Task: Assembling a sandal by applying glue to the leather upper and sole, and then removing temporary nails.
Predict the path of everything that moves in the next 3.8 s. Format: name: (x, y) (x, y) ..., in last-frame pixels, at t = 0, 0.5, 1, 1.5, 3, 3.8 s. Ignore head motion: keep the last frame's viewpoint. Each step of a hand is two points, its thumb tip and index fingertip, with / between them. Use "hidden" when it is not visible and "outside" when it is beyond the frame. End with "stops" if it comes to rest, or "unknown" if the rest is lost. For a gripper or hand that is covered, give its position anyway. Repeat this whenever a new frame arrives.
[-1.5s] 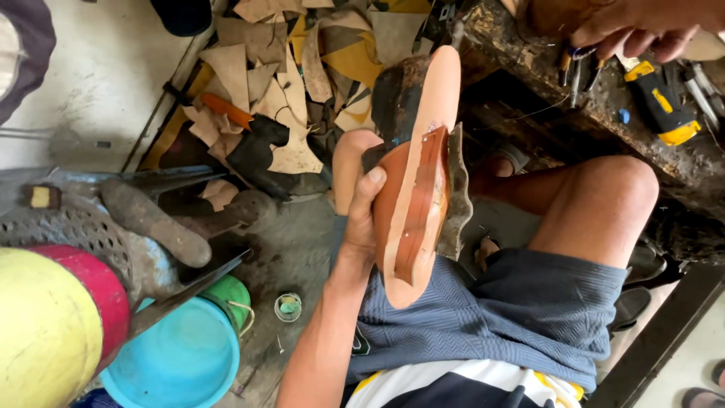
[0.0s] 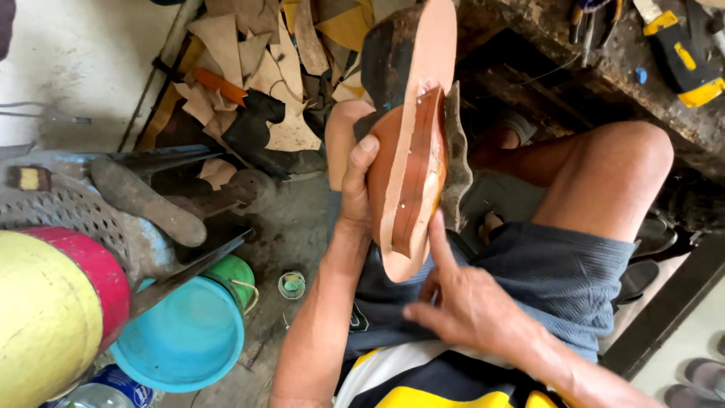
left hand: (373, 141)/(415, 127) (377, 141)/(412, 133) (378, 138)/(419, 134) (384, 139)/(426, 124) (378, 135)/(377, 115) (378, 135)/(424, 117)
right hand: (409, 314)/(437, 214) (428, 288)/(446, 186) (439, 278)/(442, 171) (463, 257)/(459, 156) (436, 305)/(434, 200) (454, 232)/(436, 105)

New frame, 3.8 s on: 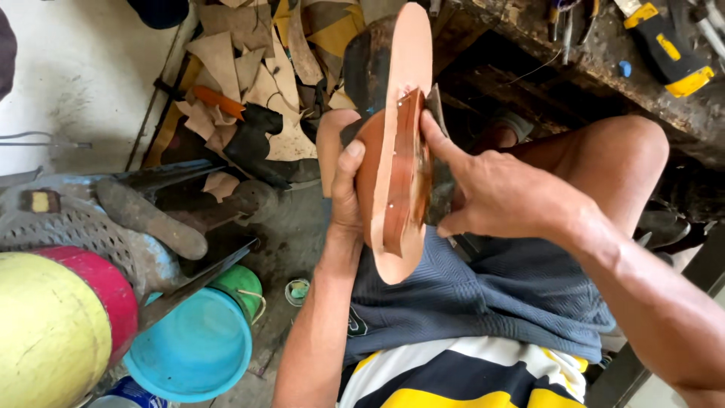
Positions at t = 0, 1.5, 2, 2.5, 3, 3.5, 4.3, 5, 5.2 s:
brown leather sandal on a shoe last: (397, 143) (407, 152) (409, 138) (403, 149) (406, 149) (406, 151) stops
left hand: (361, 146)/(408, 124) (370, 149)/(396, 130) (371, 128)/(378, 97) (371, 146)/(393, 126) (371, 148)/(375, 127) (374, 147)/(374, 127) (378, 141)/(379, 127) (375, 146)/(382, 123) (370, 147)/(380, 122)
right hand: (443, 237)/(419, 112) (589, 47)/outside unknown

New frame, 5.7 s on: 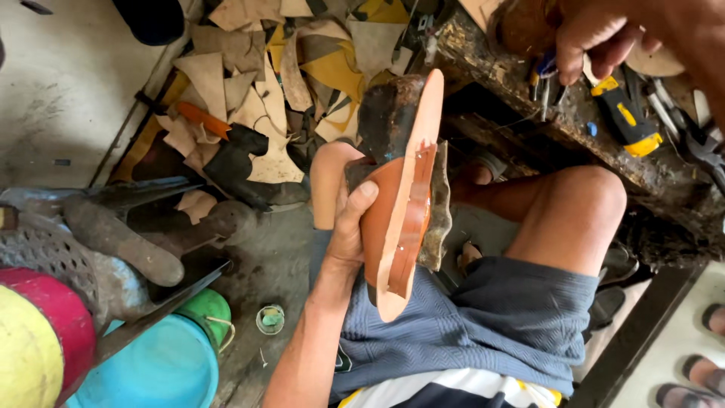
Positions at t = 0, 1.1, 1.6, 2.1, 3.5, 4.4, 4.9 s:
left hand: (371, 184)/(369, 159) (371, 184)/(375, 159) (375, 183)/(377, 164) (385, 180)/(377, 163) (389, 185)/(396, 153) (377, 181)/(376, 161) (380, 181)/(381, 158)
right hand: (557, 76)/(579, 74) (475, 276)/(446, 219) (473, 258)/(440, 214) (462, 275)/(444, 241) (550, 76)/(549, 2) (563, 59)/(579, 70) (488, 260)/(457, 194)

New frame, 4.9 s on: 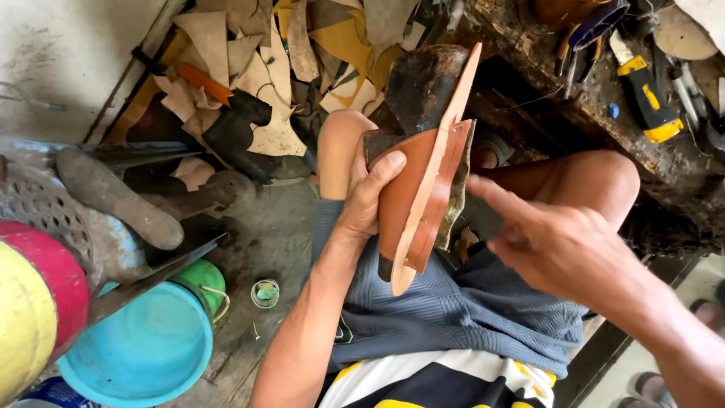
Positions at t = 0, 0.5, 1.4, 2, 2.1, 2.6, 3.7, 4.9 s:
right hand: (499, 245)/(474, 175) (494, 209)/(460, 172) (494, 228)/(462, 192) (484, 231)/(467, 205) (495, 203)/(475, 151) (489, 208)/(467, 159) (582, 50)/(607, 51) (493, 194)/(478, 129)

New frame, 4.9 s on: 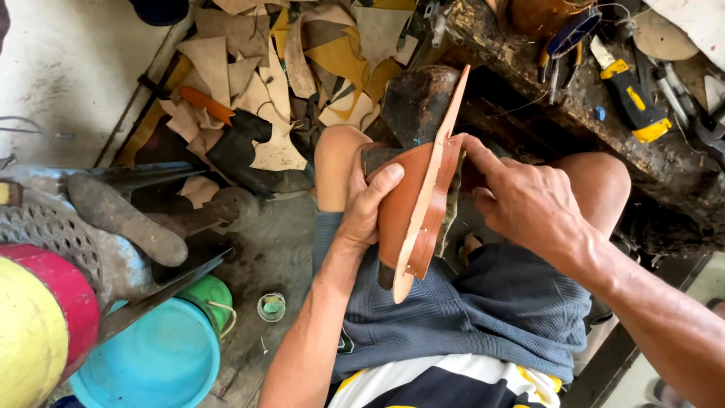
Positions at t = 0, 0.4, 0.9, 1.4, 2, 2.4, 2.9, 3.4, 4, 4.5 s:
right hand: (484, 199)/(466, 138) (475, 195)/(464, 128) (469, 209)/(459, 148) (476, 248)/(449, 211) (490, 225)/(459, 175) (486, 230)/(465, 202) (474, 256)/(443, 196) (466, 283)/(437, 241) (467, 218)/(448, 153) (461, 298)/(435, 252)

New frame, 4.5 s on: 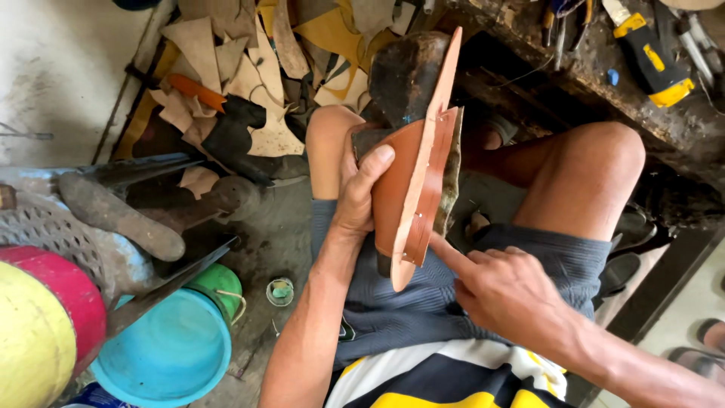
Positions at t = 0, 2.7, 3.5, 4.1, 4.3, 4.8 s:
brown leather sandal on a shoe last: (415, 156) (389, 156) (400, 161) stops
left hand: (385, 150)/(384, 130) (337, 144)/(347, 163) (353, 146)/(396, 130) (356, 144)/(402, 131) (355, 144)/(397, 127) (356, 146)/(403, 128)
right hand: (463, 284)/(434, 237) outside/(598, 5) (410, 247)/(406, 127) (404, 289)/(404, 168) (409, 255)/(408, 130) (418, 256)/(423, 135)

